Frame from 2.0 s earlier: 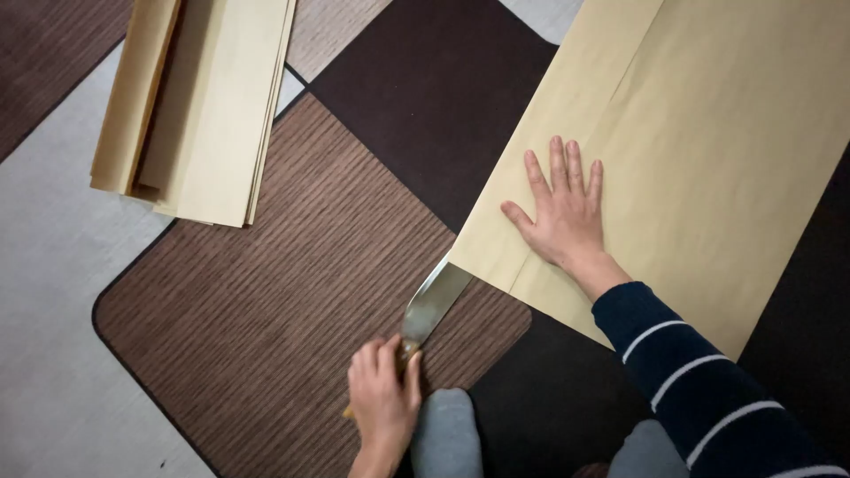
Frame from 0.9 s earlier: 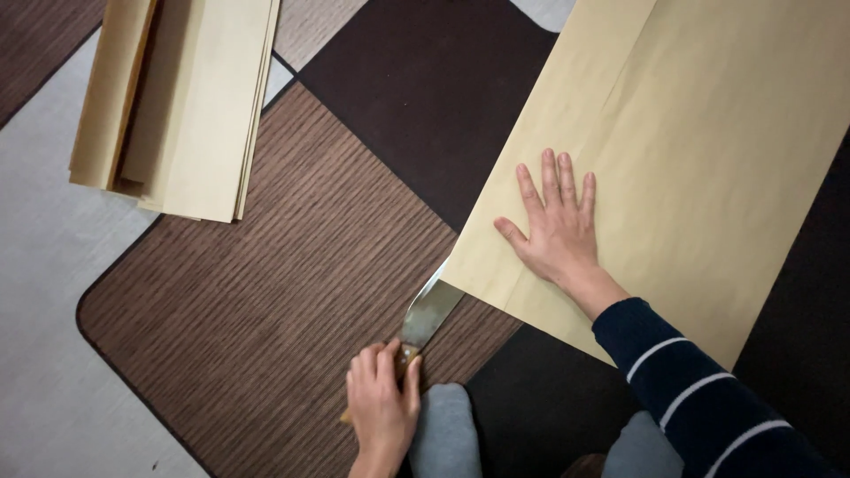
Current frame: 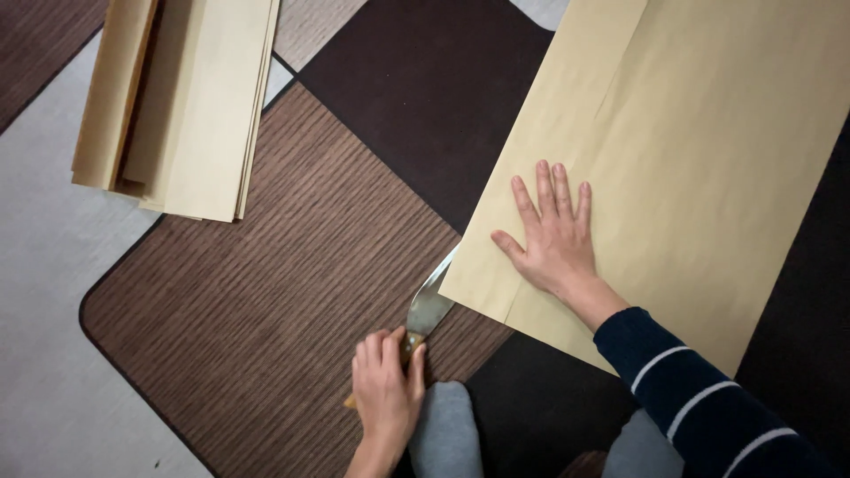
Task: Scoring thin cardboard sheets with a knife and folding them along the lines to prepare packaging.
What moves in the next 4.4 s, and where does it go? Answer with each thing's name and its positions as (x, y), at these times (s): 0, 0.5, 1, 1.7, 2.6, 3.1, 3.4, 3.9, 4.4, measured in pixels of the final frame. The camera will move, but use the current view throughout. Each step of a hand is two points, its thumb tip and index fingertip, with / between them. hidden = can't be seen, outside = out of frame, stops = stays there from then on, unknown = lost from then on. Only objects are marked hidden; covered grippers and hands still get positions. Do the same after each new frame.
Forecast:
knife with wooden handle: (428, 309) (420, 310) (426, 287) (438, 247) (431, 255) (430, 258) (436, 251) (441, 235) (456, 201)
left hand: (422, 348)/(402, 330) (413, 350)/(395, 330) (418, 329)/(399, 310) (455, 299)/(453, 264) (427, 296)/(403, 265) (423, 299)/(402, 277) (428, 291)/(407, 271) (434, 278)/(413, 256) (447, 241)/(427, 224)
right hand: (496, 233)/(519, 176) (497, 235)/(520, 178) (497, 235)/(522, 177) (496, 230)/(522, 173) (533, 108)/(552, 56) (536, 106)/(553, 55) (536, 105)/(552, 56) (536, 104)/(560, 52) (536, 106)/(569, 47)

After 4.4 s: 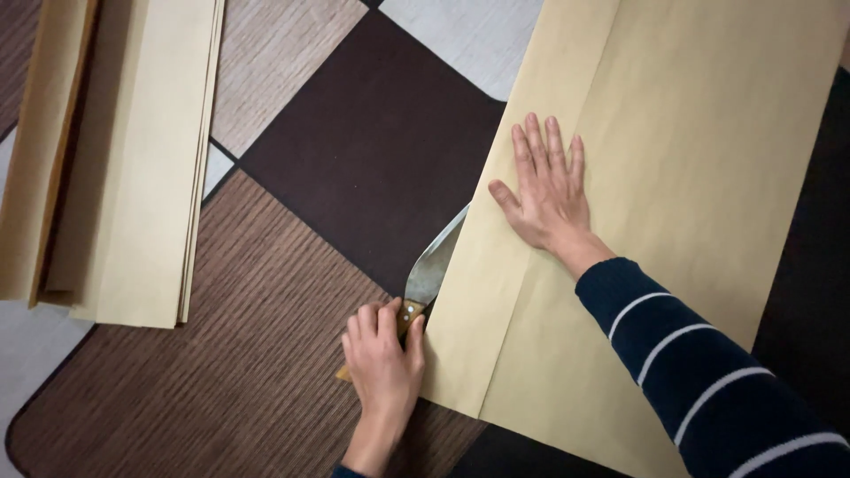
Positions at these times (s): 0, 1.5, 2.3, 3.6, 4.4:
knife with wooden handle: (425, 278) (447, 202) (453, 193) (480, 114) (486, 101)
left hand: (419, 320)/(398, 303) (440, 245)/(421, 227) (448, 236)/(428, 220) (472, 157)/(453, 139) (479, 140)/(460, 121)

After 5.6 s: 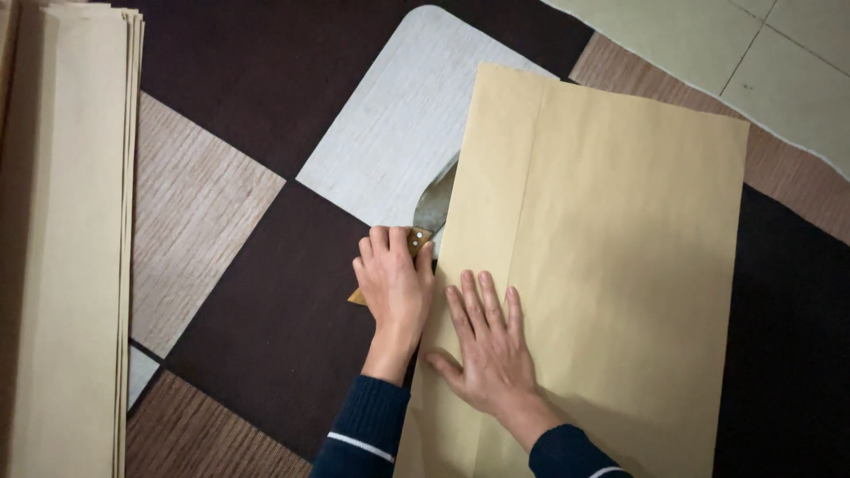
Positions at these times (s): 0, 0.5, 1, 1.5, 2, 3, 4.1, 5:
knife with wooden handle: (432, 208) (440, 174) (445, 146) (450, 122) (431, 130) (368, 408) stops
narrow tan cardboard strip: (467, 304) (467, 304) (467, 304) (467, 304) (467, 304) (485, 301) (352, 407) (90, 346)
left hand: (425, 248)/(410, 235) (431, 212)/(416, 200) (435, 183)/(422, 172) (440, 159)/(427, 149) (427, 168)/(409, 160) outside outside outside
right hand: (429, 352)/(455, 287) (423, 351)/(454, 285) (423, 346)/(454, 283) (421, 347)/(450, 284) (423, 353)/(456, 283) (466, 346)/(479, 342) (388, 382)/(384, 345) (187, 461)/(202, 427)

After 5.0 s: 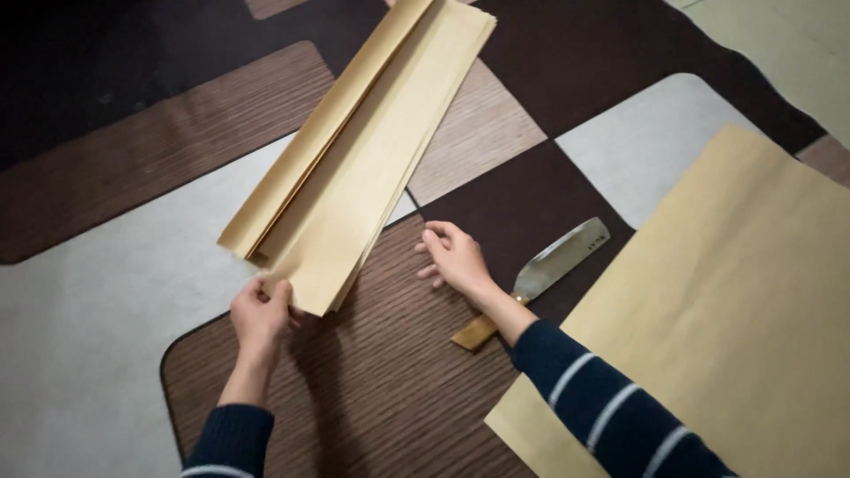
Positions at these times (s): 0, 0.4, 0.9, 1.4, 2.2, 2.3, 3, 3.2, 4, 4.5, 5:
large tan cardboard sheet: (724, 332) (724, 332) (699, 356) (671, 331) (697, 324) (696, 329) (694, 330) (693, 329) (689, 334) stops
left hand: (285, 283)/(282, 282) (284, 286)/(250, 280) (522, 403)/(513, 348) (538, 407)/(541, 367) (606, 465)/(611, 405) (566, 442)/(598, 400) (556, 451)/(584, 409) (550, 454)/(579, 412) (546, 456)/(574, 416) stops
right hand: (428, 234)/(429, 228) (491, 323)/(483, 308) (625, 425)/(631, 390) (623, 439)/(628, 390) (612, 393)/(617, 403) (613, 396)/(617, 406) (620, 403)/(628, 409) (623, 401)/(632, 408) (626, 401)/(637, 414) stops

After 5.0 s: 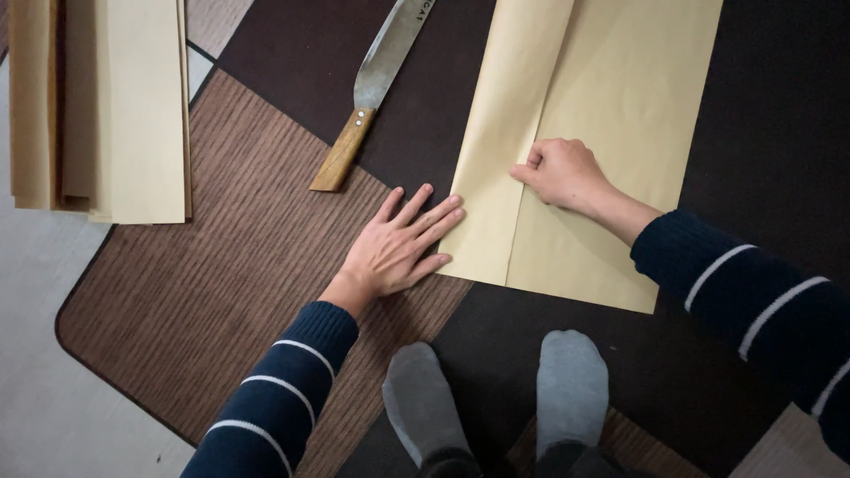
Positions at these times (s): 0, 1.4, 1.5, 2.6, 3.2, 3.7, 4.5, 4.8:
large tan cardboard sheet: (590, 82) (590, 72) (588, 73) (595, 92) (595, 95) (594, 99) (589, 92) (591, 85)
left hand: (447, 258)/(460, 208) (439, 262)/(451, 214) (440, 261)/(452, 213) (431, 274)/(447, 228) (445, 226)/(462, 187) (409, 311)/(442, 281) (447, 212)/(462, 169) (444, 209)/(460, 165)
right hand: (519, 172)/(535, 180) (452, 228)/(442, 198) (455, 211)/(445, 187) (455, 235)/(440, 200) (456, 177)/(460, 129) (462, 172)/(460, 130) (465, 161)/(452, 129) (471, 103)/(459, 71)

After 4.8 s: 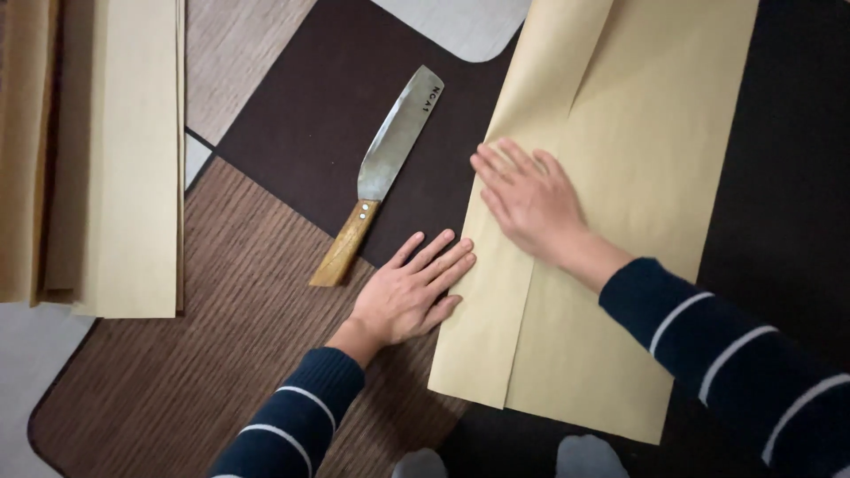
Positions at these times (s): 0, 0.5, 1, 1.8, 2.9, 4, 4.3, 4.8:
large tan cardboard sheet: (606, 183) (601, 185) (609, 179) (613, 187) (611, 133) (599, 129) (604, 122) (606, 123)
left hand: (458, 299)/(474, 254) (457, 298)/(473, 254) (459, 296)/(475, 253) (496, 213)/(502, 167) (499, 208)/(501, 159) (491, 208)/(496, 159) (495, 207)/(500, 158) (494, 212)/(501, 167)
right hand: (484, 190)/(471, 159) (469, 228)/(470, 183) (484, 138)/(488, 96) (477, 138)/(490, 92) (473, 95)/(497, 41) outside (482, 4)/outside outside

